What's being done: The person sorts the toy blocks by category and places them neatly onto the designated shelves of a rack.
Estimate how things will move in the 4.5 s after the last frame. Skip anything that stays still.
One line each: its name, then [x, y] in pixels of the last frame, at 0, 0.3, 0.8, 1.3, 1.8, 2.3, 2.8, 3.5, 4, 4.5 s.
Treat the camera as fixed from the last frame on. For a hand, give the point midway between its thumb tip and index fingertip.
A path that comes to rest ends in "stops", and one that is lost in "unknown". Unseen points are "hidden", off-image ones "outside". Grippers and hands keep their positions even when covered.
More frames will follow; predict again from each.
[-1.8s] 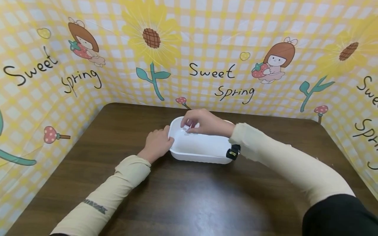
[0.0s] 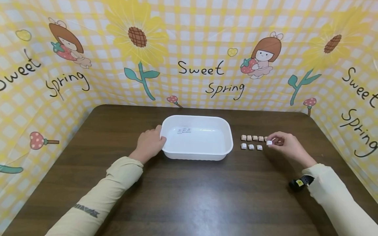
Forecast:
white keycap block: [180, 130] [180, 130] [180, 130] [180, 130] [180, 130] [180, 130] [178, 130] [175, 129] [193, 132] [212, 132]
right hand: [260, 143] [260, 147] [258, 148] [261, 134] [210, 111] [173, 125] [170, 133] [168, 131] [185, 133] [204, 133]

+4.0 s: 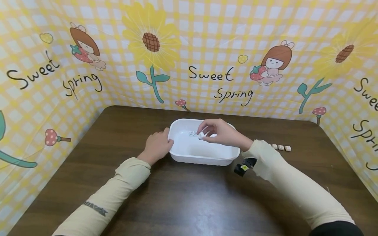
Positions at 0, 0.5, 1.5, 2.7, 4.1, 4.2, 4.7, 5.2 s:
white keycap block: [201, 135] [220, 136] [287, 151] [285, 156] stops
right hand: [193, 136] [212, 137] [275, 151] [276, 156] stops

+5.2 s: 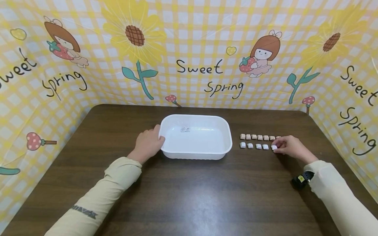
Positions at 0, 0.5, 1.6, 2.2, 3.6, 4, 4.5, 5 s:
white keycap block: [187, 129] [187, 129] [187, 129] [187, 130] [228, 143] [267, 134] [280, 146] [279, 147]
right hand: [265, 148] [264, 147] [179, 128] [181, 133] [219, 145] [256, 136] [271, 146] [272, 145]

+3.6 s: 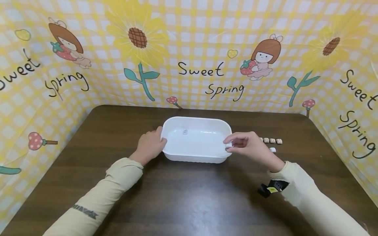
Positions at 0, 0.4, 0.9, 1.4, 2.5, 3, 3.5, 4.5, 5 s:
white keycap block: [229, 145] [267, 136] [280, 149] [279, 149] hidden hidden [279, 150] stops
white keycap block: [185, 132] [185, 132] [185, 132] [185, 132] [177, 131] [180, 130] [187, 133] [205, 142] [231, 139]
right hand: [220, 146] [257, 138] [271, 149] [272, 148] [175, 134] [173, 133] [178, 135] [197, 144] [223, 140]

